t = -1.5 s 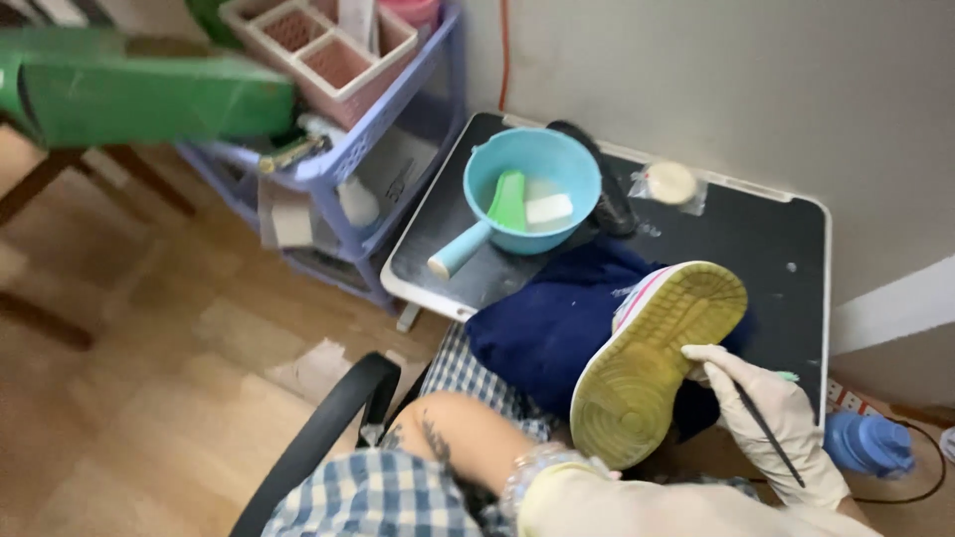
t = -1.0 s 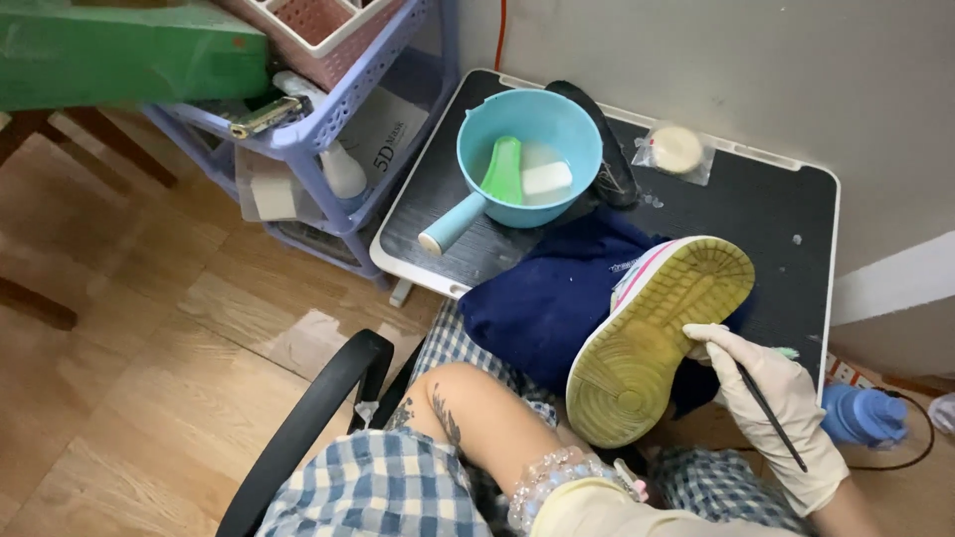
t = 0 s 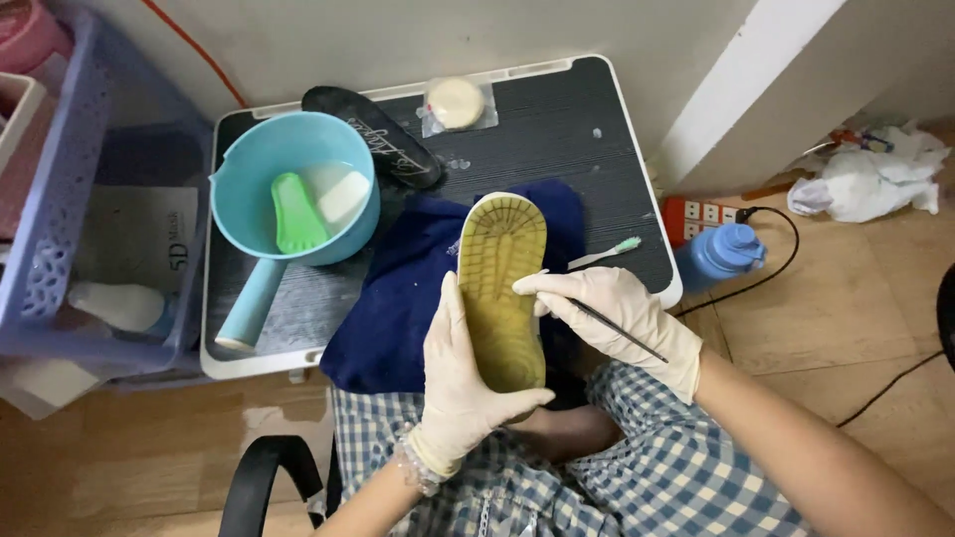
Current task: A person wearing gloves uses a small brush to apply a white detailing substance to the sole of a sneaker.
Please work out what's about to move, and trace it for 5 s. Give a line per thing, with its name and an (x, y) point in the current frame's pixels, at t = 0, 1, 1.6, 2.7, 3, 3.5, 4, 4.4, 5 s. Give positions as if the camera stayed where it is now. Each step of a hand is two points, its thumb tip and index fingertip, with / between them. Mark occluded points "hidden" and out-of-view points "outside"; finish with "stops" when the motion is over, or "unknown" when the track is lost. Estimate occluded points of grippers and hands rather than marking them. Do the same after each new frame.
sneaker with yellowish sole: (501, 301) (515, 296) (517, 302) (510, 327) stops
thin black white-tipped detailing tool: (609, 324) (602, 318) (599, 304) (600, 297) (616, 294) (592, 314) (624, 277) (601, 304) (631, 273)
left hand: (550, 397)/(446, 282) (543, 309)/(466, 205) (547, 304)/(469, 210) (558, 281)/(535, 175) (554, 277)/(530, 177) (559, 273)/(532, 179) (560, 277)/(533, 178) (555, 289)/(534, 177) (550, 293)/(534, 175)
right hand: (543, 297)/(517, 285) (548, 278)/(542, 270) (549, 276)/(546, 274) (556, 280)/(550, 270) (554, 276)/(548, 267) (555, 283)/(546, 266) (556, 271)/(552, 271) (551, 281)/(545, 276) (561, 265)/(556, 271)

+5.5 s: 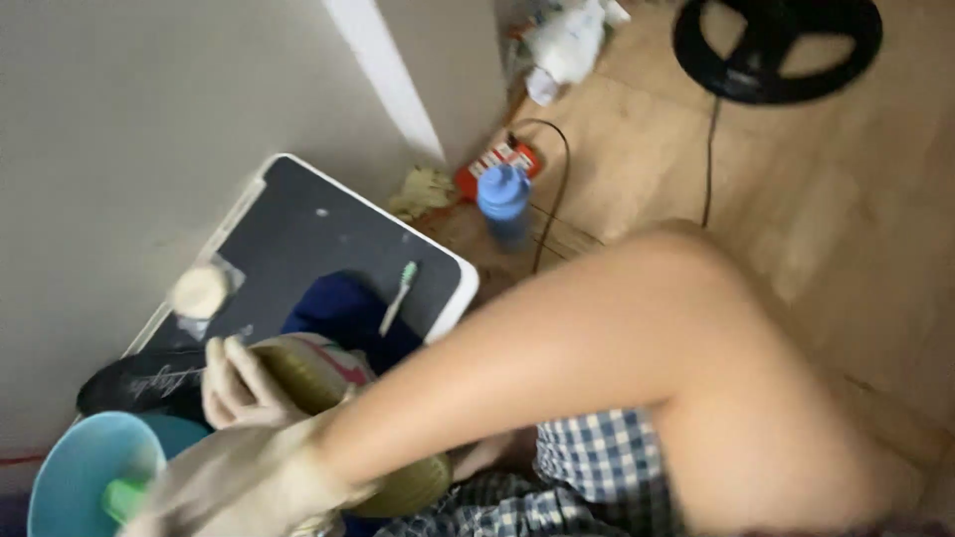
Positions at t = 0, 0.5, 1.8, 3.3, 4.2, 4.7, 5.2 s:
sneaker with yellowish sole: (331, 395) (346, 347) (506, 377) (494, 399) stops
thin black white-tipped detailing tool: hidden hidden (600, 422) (590, 402) (600, 383) (589, 422) (557, 412)
left hand: (498, 344)/(459, 249) (506, 355)/(467, 255) (533, 420)/(537, 257) (539, 416)/(531, 261) (540, 411)/(532, 259) (543, 406)/(523, 266) (544, 376)/(531, 269)
right hand: (184, 526)/(186, 508) (22, 476)/(43, 456) (545, 383)/(545, 373) (535, 373)/(535, 376) (535, 368)/(534, 373) (528, 381)/(534, 380) (529, 374)/(539, 379)

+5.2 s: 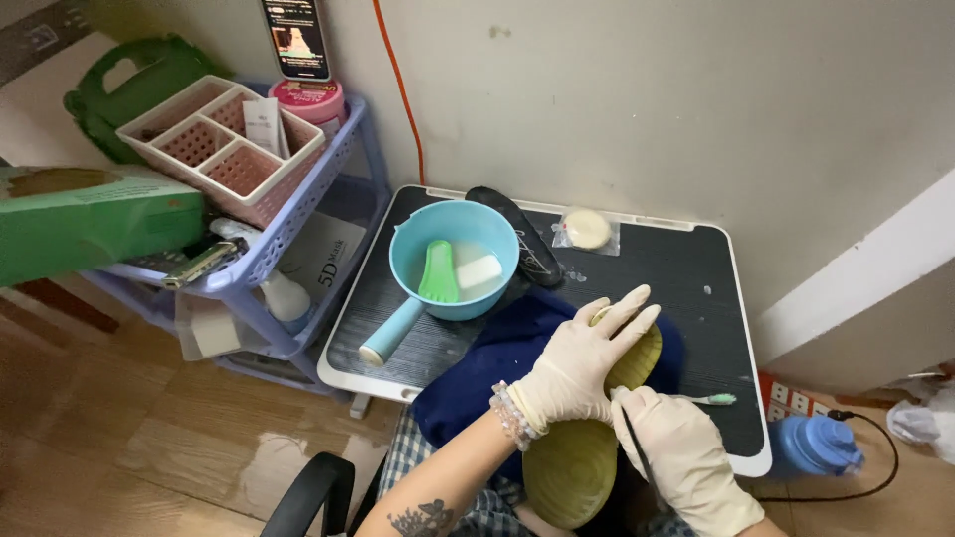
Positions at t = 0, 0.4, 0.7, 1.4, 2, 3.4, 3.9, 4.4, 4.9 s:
thin black white-tipped detailing tool: (639, 447) (624, 434) (644, 425) (627, 427) (638, 416) stops

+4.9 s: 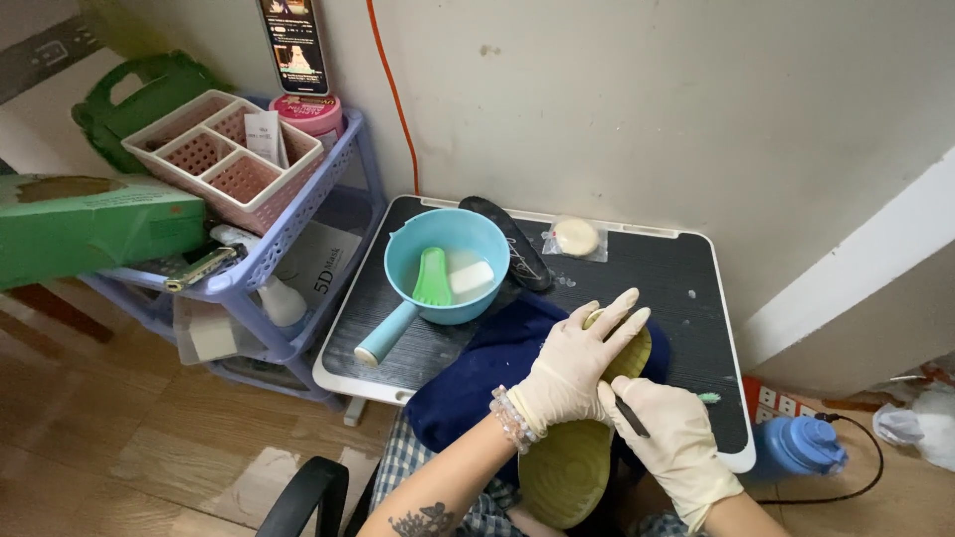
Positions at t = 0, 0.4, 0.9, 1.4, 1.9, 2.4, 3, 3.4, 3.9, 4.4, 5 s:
thin black white-tipped detailing tool: (630, 415) (627, 415) (629, 418) (627, 421) (623, 422) (725, 378) (626, 415) (628, 409) (621, 379) (630, 367) (624, 377)
left hand: (633, 403)/(645, 313) (629, 397)/(645, 313) (630, 398)/(644, 313) (638, 403)/(645, 310) (614, 414)/(641, 312) (618, 431)/(644, 309) (614, 407)/(642, 309) (621, 402)/(644, 310) (615, 392)/(644, 309) stops
right hand: (601, 392)/(627, 412) (601, 392)/(628, 411) (601, 393)/(624, 414) (599, 392)/(619, 411) (601, 406)/(612, 413) (663, 352)/(644, 389) (610, 388)/(618, 402) (602, 398)/(611, 390) (600, 364)/(611, 382) (601, 369)/(612, 373) (596, 362)/(606, 361)

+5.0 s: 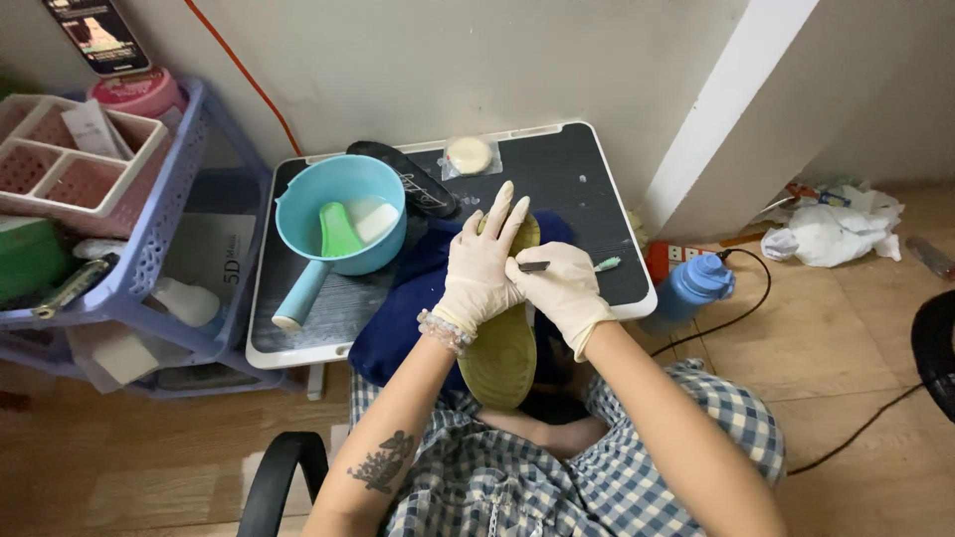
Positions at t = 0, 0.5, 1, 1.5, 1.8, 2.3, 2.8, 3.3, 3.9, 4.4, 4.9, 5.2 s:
thin black white-tipped detailing tool: (533, 267) (531, 263) (521, 260) (525, 262) (526, 264) (529, 284) (532, 274) (532, 280) (530, 278) (539, 269) (562, 268) (577, 254)
left hand: (523, 283)/(528, 199) (522, 282)/(528, 200) (533, 275)/(538, 206) (539, 258)/(545, 208) (532, 258)/(541, 206) (531, 273)/(527, 202) (532, 272)/(527, 203) (532, 274)/(526, 203) (531, 278)/(525, 206) (537, 284)/(531, 203) stops
right hand: (505, 261)/(515, 259) (502, 260)/(514, 265) (509, 266)/(522, 275) (520, 283)/(544, 275) (507, 273)/(509, 256) (512, 282)/(526, 275) (517, 275)/(511, 262) (510, 277)/(509, 268) (508, 272)/(512, 267) (518, 279)/(513, 263) (527, 279)/(517, 259) (533, 261)/(528, 244)

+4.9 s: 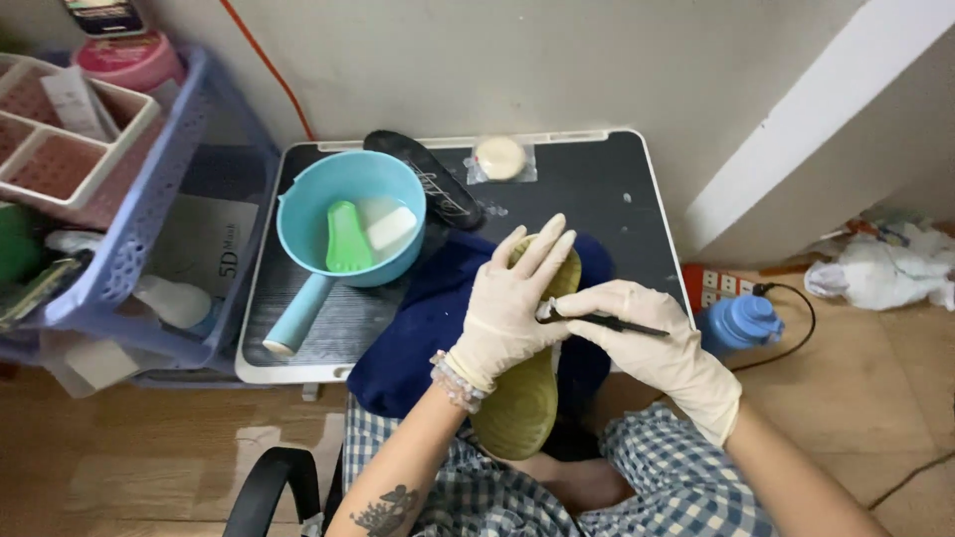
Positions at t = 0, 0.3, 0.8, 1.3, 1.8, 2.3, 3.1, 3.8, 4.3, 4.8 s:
thin black white-tipped detailing tool: (606, 321) (628, 309) (610, 321) (600, 298) (591, 298) (599, 295) (621, 284) (571, 316) (572, 331) (577, 302)
left hand: (573, 327)/(574, 234) (570, 332)/(571, 232) (580, 344)/(569, 227) (570, 315)/(568, 231) (572, 310)/(584, 242) (575, 314)/(582, 242) (581, 332)/(542, 211) (556, 307)/(544, 216) (558, 304)/(563, 228) (563, 308)/(562, 228)
right hand: (563, 327)/(553, 303) (573, 308)/(569, 288) (561, 317)/(556, 300) (562, 291)/(564, 283) (562, 296)/(560, 287) (562, 294)/(562, 280) (568, 281)/(566, 267) (548, 298)/(536, 278) (546, 300)/(541, 284) (556, 296)/(550, 283)

